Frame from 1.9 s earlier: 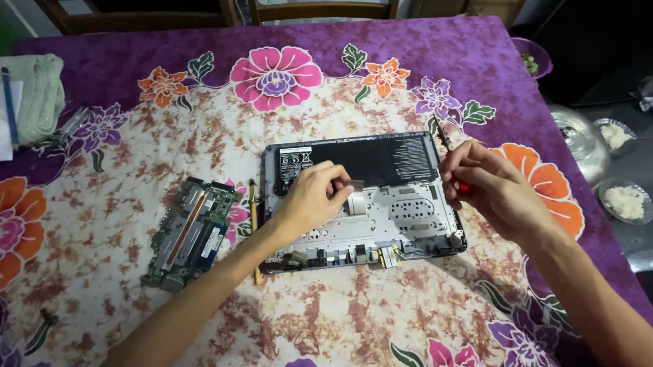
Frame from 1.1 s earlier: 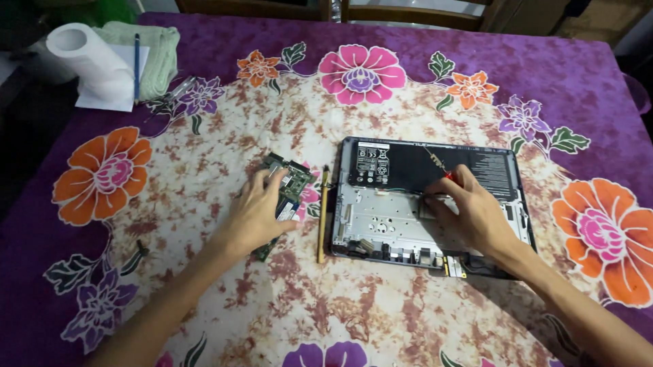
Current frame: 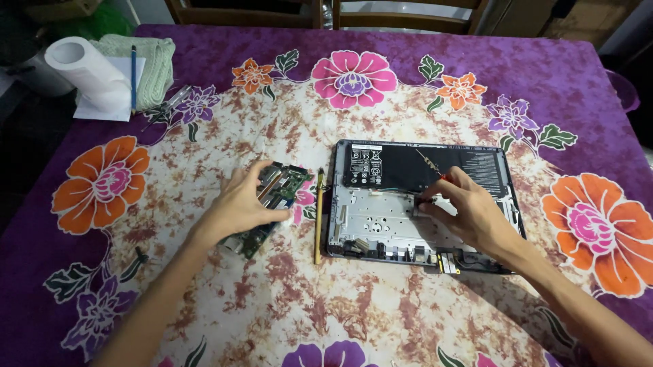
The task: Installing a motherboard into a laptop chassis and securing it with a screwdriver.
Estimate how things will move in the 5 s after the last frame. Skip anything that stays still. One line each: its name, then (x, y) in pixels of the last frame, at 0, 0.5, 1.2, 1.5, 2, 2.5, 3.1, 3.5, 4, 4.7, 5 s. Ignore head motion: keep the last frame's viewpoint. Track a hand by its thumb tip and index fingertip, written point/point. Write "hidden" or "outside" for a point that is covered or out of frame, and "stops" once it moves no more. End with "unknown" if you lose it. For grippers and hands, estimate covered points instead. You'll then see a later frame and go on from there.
green laptop motherboard: (267, 204) (276, 182) (238, 171) (267, 164) (389, 213) (434, 243) (428, 216) (427, 292) (407, 259) (393, 236) (389, 228)
red-handled screwdriver: (440, 174) (440, 169) (440, 170) (441, 167) (467, 189) (496, 178) (504, 183) (479, 223) (493, 257) (479, 237) (471, 230)
crumpled white tissue: hidden (279, 187) (300, 177) stops
left hand: (293, 220)/(269, 166) (277, 165)/(300, 150) (224, 138)/(255, 162) (232, 146)/(262, 147) (352, 179)/(407, 193) (406, 252)/(414, 225) (396, 227)/(404, 208) (395, 291)/(443, 265) (355, 267)/(339, 255) (344, 232)/(329, 224) (342, 223)/(328, 216)
right hand: (425, 207)/(424, 198) (422, 197)/(423, 193) (423, 195)/(422, 193) (424, 194)/(420, 187) (453, 212)/(460, 212) (471, 193)/(466, 167) (475, 201)/(463, 168) (476, 252)/(482, 266) (467, 265)/(471, 279) (447, 277)/(442, 243) (439, 269)/(434, 236)

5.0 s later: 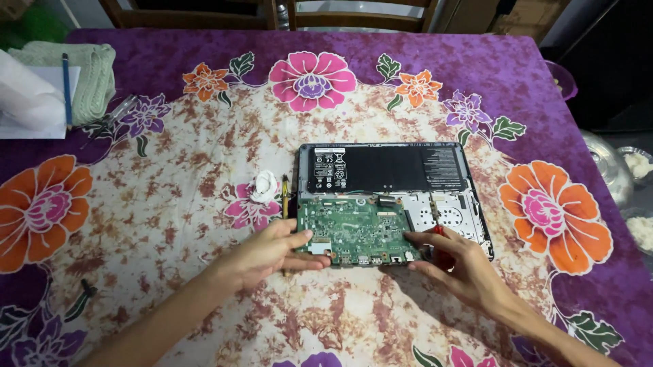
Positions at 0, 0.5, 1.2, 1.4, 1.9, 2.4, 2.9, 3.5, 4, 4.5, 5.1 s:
left hand: (311, 232)/(297, 224) (310, 230)/(297, 216) (317, 266)/(289, 202) (315, 280)/(292, 213) (309, 284)/(298, 223) (301, 274)/(301, 225) (353, 273)/(358, 214) (359, 267)/(365, 203) (356, 266)/(368, 212) (364, 267)/(369, 219) (365, 271)/(371, 223)
right hand: (410, 269)/(403, 236) (406, 260)/(400, 230) (408, 259)/(402, 230) (408, 258)/(401, 229) (419, 261)/(407, 231) (418, 259)/(409, 232) (415, 261)/(415, 240) (411, 263)/(421, 245) (411, 267)/(419, 251) (416, 266)/(421, 249) (413, 264)/(421, 245)

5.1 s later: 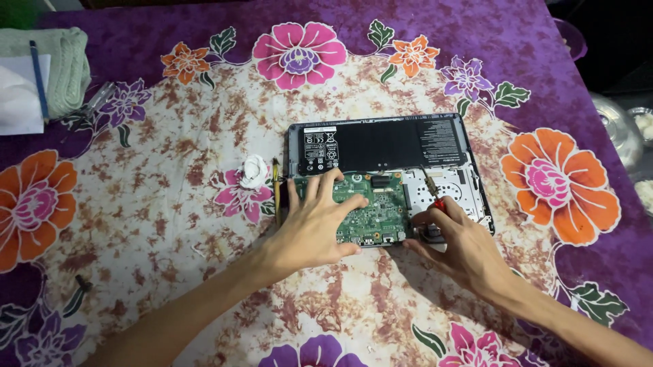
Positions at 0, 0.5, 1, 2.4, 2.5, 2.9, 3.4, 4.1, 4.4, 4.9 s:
red-handled screwdriver: (438, 202) (433, 212) (435, 233) (438, 197) (439, 196) (448, 197) (435, 200) stops
left hand: (358, 253)/(362, 204) (317, 255)/(318, 224) (310, 264)/(324, 256) (350, 253)/(342, 237) (366, 254)/(363, 233) (369, 243)/(387, 233) (372, 243)/(386, 232) stops
right hand: (408, 244)/(415, 224) (415, 251)/(417, 232) (426, 258)/(425, 242) (421, 241)/(420, 213) (422, 241)/(418, 213) (431, 240)/(434, 216) (427, 239)/(419, 214) stops

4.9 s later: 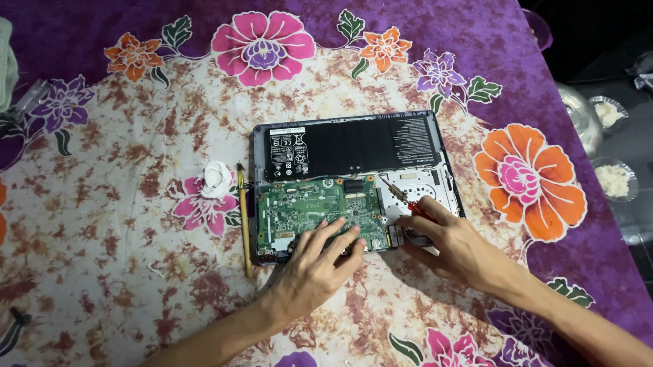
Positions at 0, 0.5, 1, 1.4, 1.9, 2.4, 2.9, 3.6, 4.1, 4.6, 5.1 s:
red-handled screwdriver: (412, 206) (414, 207) (411, 207) (409, 206) (407, 235) (415, 246) (419, 245) (421, 243) (435, 237) (458, 222) (451, 251)
left hand: (349, 252)/(358, 242) (353, 252)/(359, 243) (352, 250)/(361, 243) (349, 251)/(362, 240) (372, 232)/(364, 206) (397, 242)/(393, 227) (403, 245)/(403, 231) (415, 238)/(414, 236) (430, 234)/(421, 240) (421, 226)/(407, 209) (407, 240)/(393, 225)
right hand: (404, 247)/(393, 221) (404, 248)/(392, 219) (405, 245)/(390, 221) (405, 244)/(390, 223) (420, 251)/(418, 247) (431, 260)/(428, 255) (434, 261)/(434, 254) (431, 262)/(435, 247) (448, 246)/(451, 247) (469, 239)/(467, 221) (468, 268)/(455, 246)

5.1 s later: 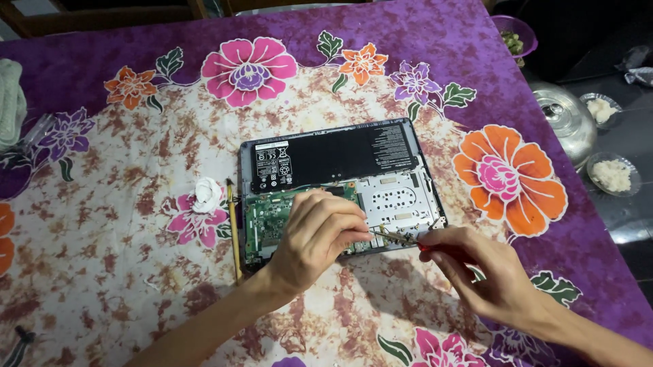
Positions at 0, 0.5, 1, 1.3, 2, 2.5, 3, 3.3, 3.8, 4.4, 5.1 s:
red-handled screwdriver: (420, 246) (420, 246) (422, 247) (422, 247) (436, 240) (414, 239) (409, 238) (405, 239) (397, 237) stops
left hand: (376, 236)/(362, 223) (377, 236)/(366, 223) (378, 236)/(373, 232) (378, 235)/(377, 229) (368, 249)/(384, 240) (370, 256)/(373, 252) (369, 252)/(371, 253) (372, 256)/(371, 256) (372, 255)/(376, 244) (372, 260)/(374, 252) (371, 254)/(374, 249)
right hand: (437, 260)/(423, 241) (433, 261)/(422, 244) (444, 270)/(423, 248) (450, 271)/(421, 247) (449, 256)/(441, 243) (418, 250)/(413, 244) (412, 248)/(410, 244) (407, 245)/(420, 239) (391, 242)/(405, 233) (404, 232)/(402, 218) (402, 230)/(418, 231)

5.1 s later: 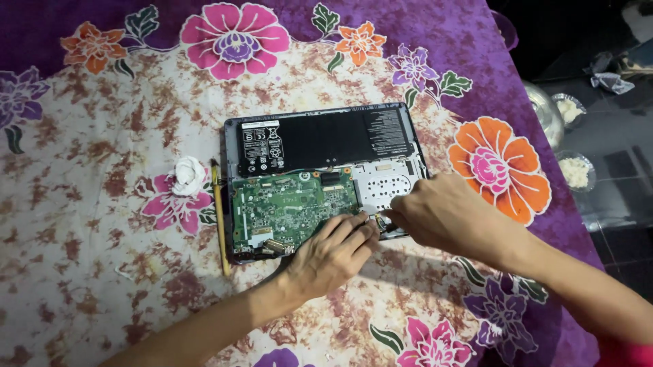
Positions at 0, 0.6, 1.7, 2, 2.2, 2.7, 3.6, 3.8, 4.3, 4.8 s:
red-handled screwdriver: (396, 226) (386, 229) (408, 219) (390, 231) (401, 221) (404, 231) (387, 241) (385, 241) (382, 248) (381, 249)
left hand: (370, 244)/(372, 238) (368, 240)/(368, 239) (366, 240)/(363, 242) (367, 241)/(362, 243) (365, 241)/(363, 242) (361, 232)/(359, 201) (357, 256)/(352, 214) (360, 263)/(347, 215) (357, 265)/(339, 213) (354, 263)/(333, 213)
right hand: (401, 219)/(416, 220) (397, 236)/(411, 239) (401, 235)/(414, 218) (406, 233)/(418, 233) (405, 228)/(426, 223) (409, 220)/(410, 245) (394, 236)/(389, 257) (389, 230)/(391, 264) (385, 230)/(386, 271) (384, 233)/(387, 273)

